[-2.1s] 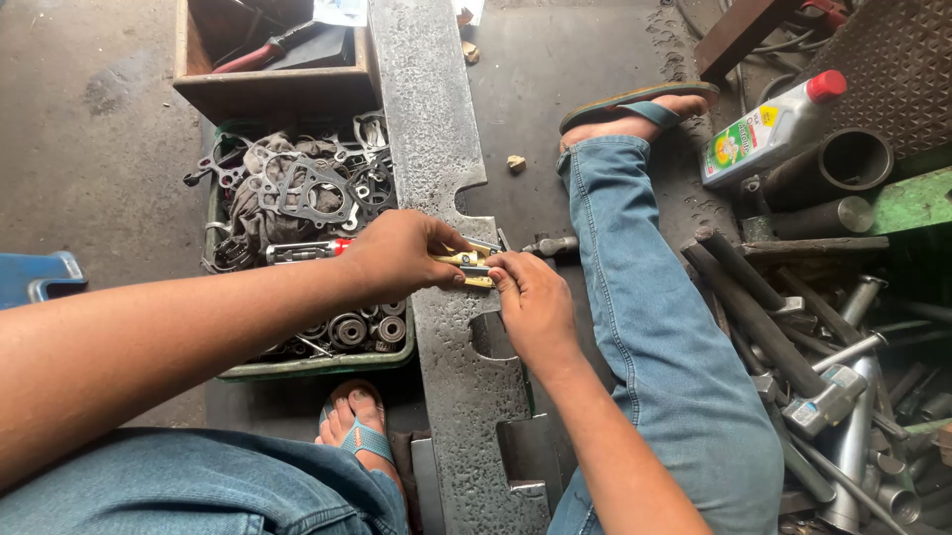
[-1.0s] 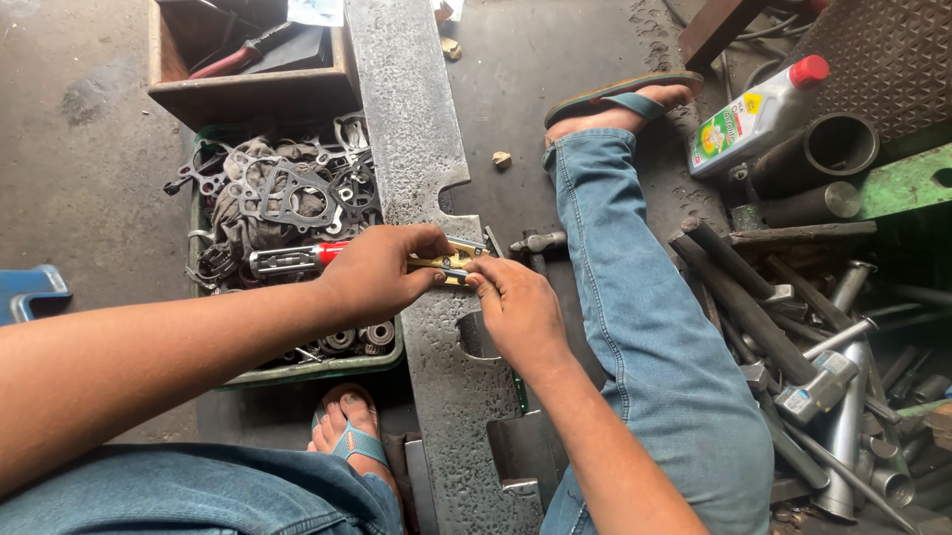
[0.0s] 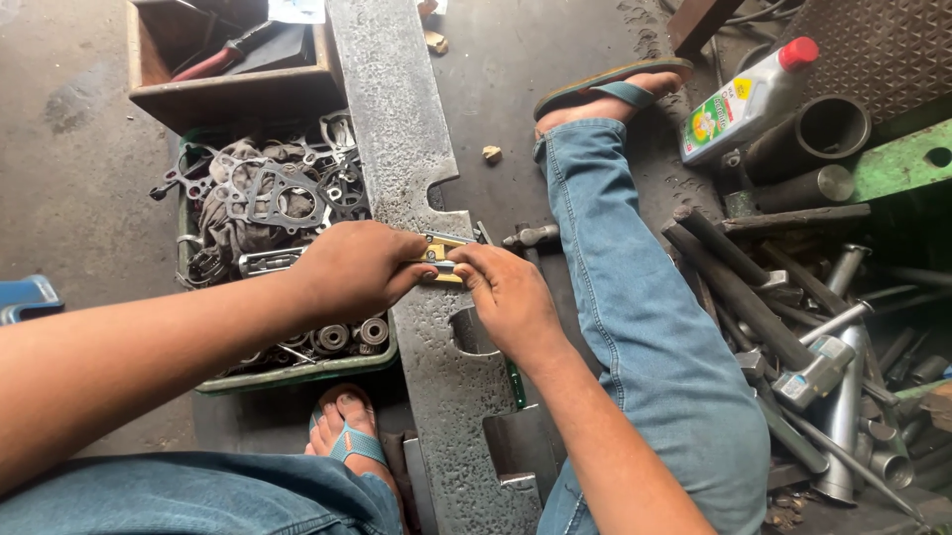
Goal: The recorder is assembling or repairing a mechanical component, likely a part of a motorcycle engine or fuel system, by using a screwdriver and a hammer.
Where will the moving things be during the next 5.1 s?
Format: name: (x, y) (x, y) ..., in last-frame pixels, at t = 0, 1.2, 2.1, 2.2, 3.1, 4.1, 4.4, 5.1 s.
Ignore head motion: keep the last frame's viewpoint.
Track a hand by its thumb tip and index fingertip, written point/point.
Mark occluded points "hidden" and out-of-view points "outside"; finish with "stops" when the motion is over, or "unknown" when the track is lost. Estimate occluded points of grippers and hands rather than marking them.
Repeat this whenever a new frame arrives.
brass bracket: (433, 256) (490, 239) (487, 227) (491, 226) (415, 196) (408, 222) stops
silver metal bar: (443, 267) (533, 237) (526, 234) (530, 232) (422, 196) (417, 211) (416, 215) (409, 215)
ball-peen hammer: (531, 251) hidden hidden hidden (529, 258) (433, 236) (435, 239) (446, 232)
left hand: (432, 275)/(407, 269) (496, 265)/(473, 260) (489, 250)/(466, 249) (493, 250)/(462, 253) (419, 217)/(421, 205) (398, 233)/(415, 220) (396, 231)/(413, 215) (401, 236)/(418, 225)
right hand: (458, 266)/(455, 254) (535, 244)/(490, 217) (511, 238)/(480, 200) (518, 236)/(477, 203) (519, 285)/(550, 260) (453, 287)/(454, 209) (444, 301)/(446, 220) (457, 290)/(466, 209)

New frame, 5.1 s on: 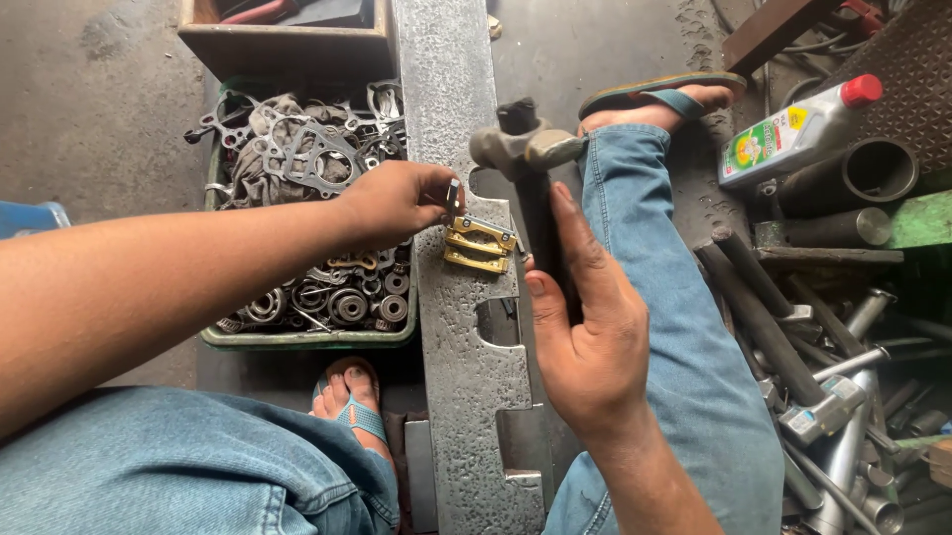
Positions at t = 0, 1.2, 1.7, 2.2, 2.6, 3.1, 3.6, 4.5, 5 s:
brass bracket: (451, 202) (454, 211) (450, 209) (449, 205) (442, 210) (447, 210) (444, 212) (443, 215) (414, 223)
silver metal bar: (454, 193) (458, 204) (455, 202) (452, 201) (451, 207) (450, 214) (445, 216) (444, 205) (417, 230)
ball-peen hammer: hidden hidden hidden (508, 217) hidden hidden hidden (464, 247) (556, 216)
left hand: (443, 213)/(460, 205) (442, 222)/(460, 206) (435, 213)/(453, 201) (447, 220)/(453, 210) (439, 224)/(455, 208) (439, 227)/(462, 213) (434, 231)/(462, 215) (433, 231)/(459, 220) (396, 221)/(392, 209)
right hand: (533, 269)/(562, 187) (517, 281)/(547, 206) (500, 285)/(502, 214) (529, 264)/(541, 203) (499, 278)/(499, 212) (516, 274)/(529, 202) (512, 276)/(517, 208) (498, 285)/(497, 223) (546, 245)/(557, 201)

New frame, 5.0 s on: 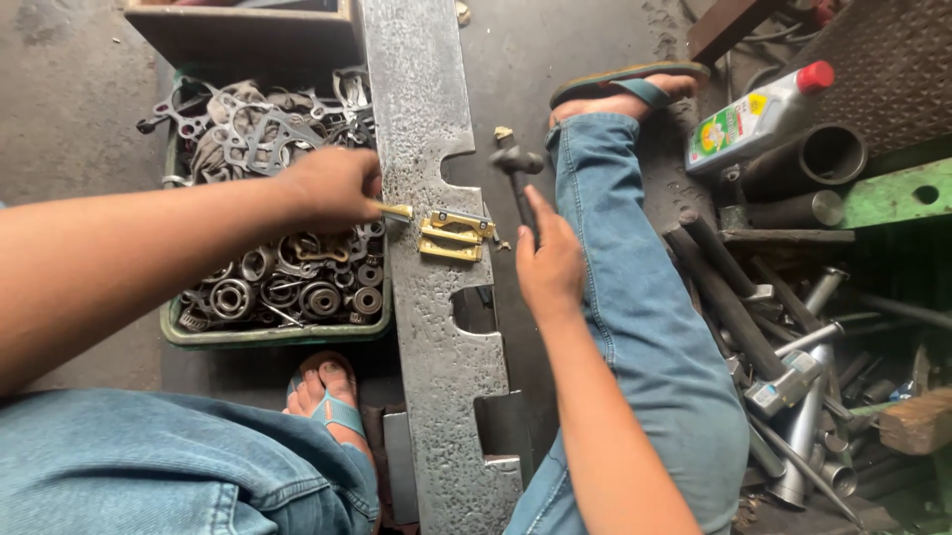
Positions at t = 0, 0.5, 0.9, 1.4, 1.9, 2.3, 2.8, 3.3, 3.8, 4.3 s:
brass bracket: (390, 210) (410, 177) (415, 165) (432, 179) (473, 246) (473, 243) (472, 238) (491, 208) (480, 205) (429, 110)
silver metal bar: (393, 217) (399, 173) (402, 170) (435, 187) (470, 204) (498, 219) (491, 224) (499, 208) (474, 208) (421, 117)
green-handled screwdriver: hidden (496, 297) (531, 253) (522, 244) (530, 204) (532, 206) (540, 209) (546, 204) (536, 205) (496, 211)
left hand: (371, 209)/(366, 196) (405, 131)/(411, 188) (420, 133)/(396, 186) (438, 166)/(414, 210) (496, 219)/(487, 250) (493, 218)/(488, 254) (478, 213)/(471, 268) (479, 203)/(489, 253) (472, 238)/(483, 244) (430, 112)/(439, 118)
right hand: (524, 227)/(533, 182) (509, 301)/(527, 293) (528, 270)/(538, 271) (503, 221)/(496, 219) (511, 210)/(504, 225) (511, 209)/(507, 222) (521, 206)/(519, 221) (536, 195)/(520, 207) (522, 201)/(509, 174) (511, 229)/(503, 221)

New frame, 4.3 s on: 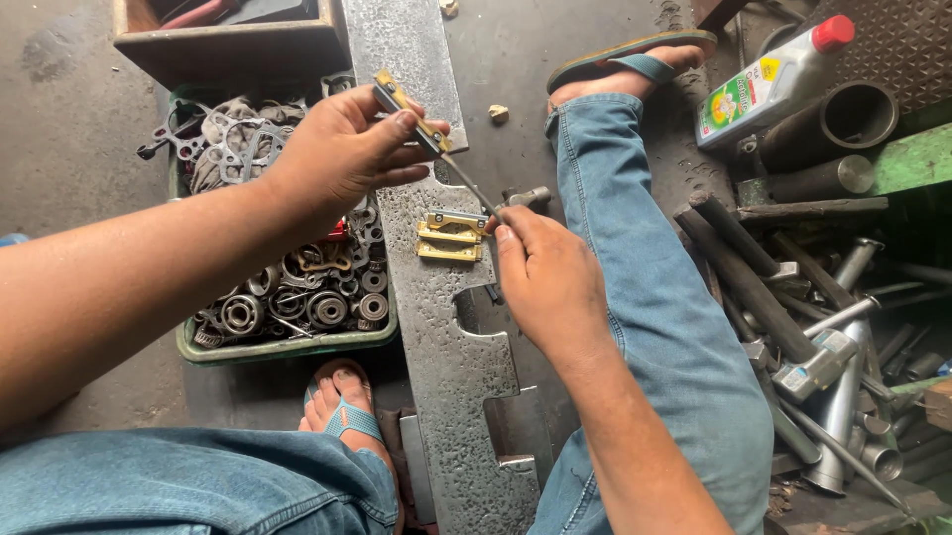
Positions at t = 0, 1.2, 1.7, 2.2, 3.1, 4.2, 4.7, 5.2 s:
brass bracket: (412, 111) (435, 139) (389, 105) (444, 169) (459, 185) (435, 221) (462, 189) (452, 181)
silver metal bar: (405, 120) (425, 148) (381, 115) (434, 177) (453, 196) (448, 237) (469, 199) (462, 212)
green-handled screwdriver: (491, 211) (476, 214) (499, 273) (523, 218) (497, 230) (495, 233) (530, 230) (536, 221)
left hand: (413, 114)/(425, 119) (433, 144)/(438, 143) (391, 107)/(398, 114) (440, 178)/(451, 179) (462, 202)/(470, 206) (443, 234)/(432, 233) (455, 202)/(454, 234) (449, 186)/(461, 218)
right hand: (506, 229)/(499, 220) (479, 227)/(476, 205) (497, 216)/(482, 215) (477, 224)/(483, 202) (461, 231)/(491, 221) (464, 243)/(467, 239) (481, 217)/(491, 190) (495, 210)/(494, 202)

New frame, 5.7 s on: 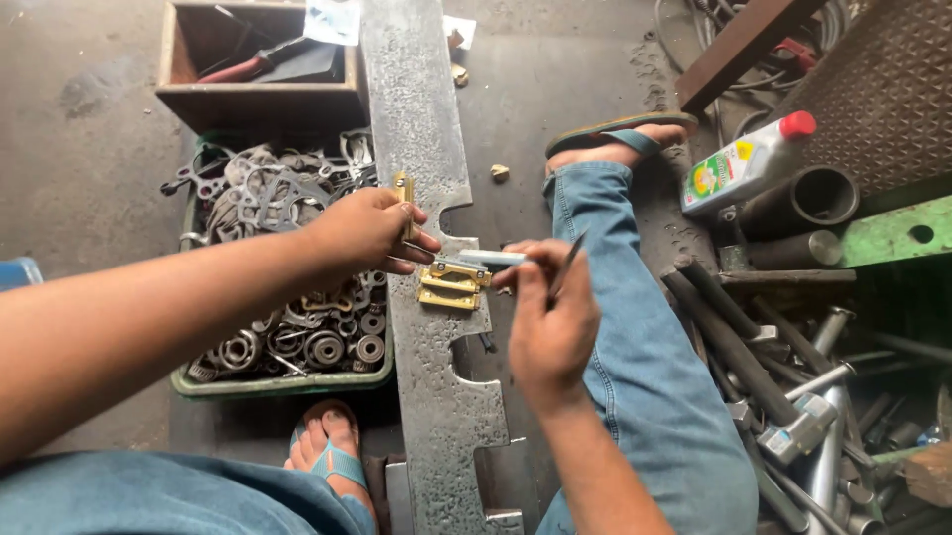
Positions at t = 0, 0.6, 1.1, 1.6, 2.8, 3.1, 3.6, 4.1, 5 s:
brass bracket: (405, 207) (462, 264) (470, 247) (471, 246) (472, 261) (476, 265) (486, 236) (461, 287) (447, 302)
silver metal bar: (492, 259) (502, 258) (501, 256) (502, 252) (492, 267) (496, 271) (529, 231) (500, 235) (480, 248)
green-handled screwdriver: (559, 282) (566, 261) (568, 262) (573, 262) (524, 263) (535, 268) (579, 258) (497, 263) (483, 267)
left hand: (408, 209)/(424, 222) (468, 264)/(449, 278) (460, 249)/(458, 253) (479, 267)/(447, 271) (482, 280)/(454, 284) (495, 288)/(447, 291) (495, 248)/(484, 255) (477, 261)/(479, 294) (467, 260)/(472, 296)
right hand: (525, 261)/(525, 251) (535, 248)/(526, 241) (535, 249)/(529, 242) (540, 251)/(536, 242) (499, 263)/(506, 259) (505, 269)/(506, 265) (540, 256)/(553, 214) (432, 326)/(536, 204) (426, 343)/(498, 216)

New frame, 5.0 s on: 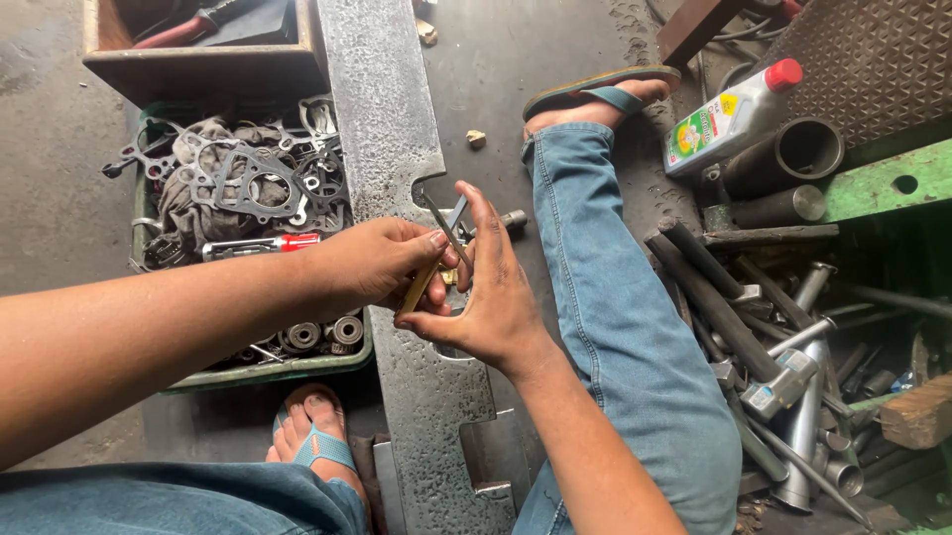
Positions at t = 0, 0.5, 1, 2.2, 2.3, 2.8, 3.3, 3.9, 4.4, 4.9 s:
brass bracket: (421, 279) (387, 192) (387, 209) (402, 214) (398, 215) stops
silver metal bar: (454, 220) (396, 190) (379, 194) hidden hidden hidden hidden (402, 205) (394, 214) hidden
ball-peen hammer: (509, 224) (509, 224) (502, 264) hidden hidden hidden hidden (155, 396) (90, 424) hidden
green-handled screwdriver: (455, 242) (525, 256) (462, 342) stops
left hand: (441, 233)/(449, 271) (393, 211)/(397, 203) (381, 216)/(395, 209) (396, 220)/(403, 206) (392, 221)/(404, 215) (391, 222)/(409, 200) (394, 222)/(399, 207) (394, 222)/(401, 206) (388, 226)/(399, 216) (388, 235)/(403, 212)
right hand: (400, 324)/(471, 184) (507, 245)/(497, 254) (514, 285)/(530, 264) (441, 310)/(442, 230) (438, 314)/(433, 238) (444, 303)/(452, 229) (445, 301)/(454, 229) (446, 300)/(460, 221) (441, 302)/(451, 224) (439, 307)/(449, 234)

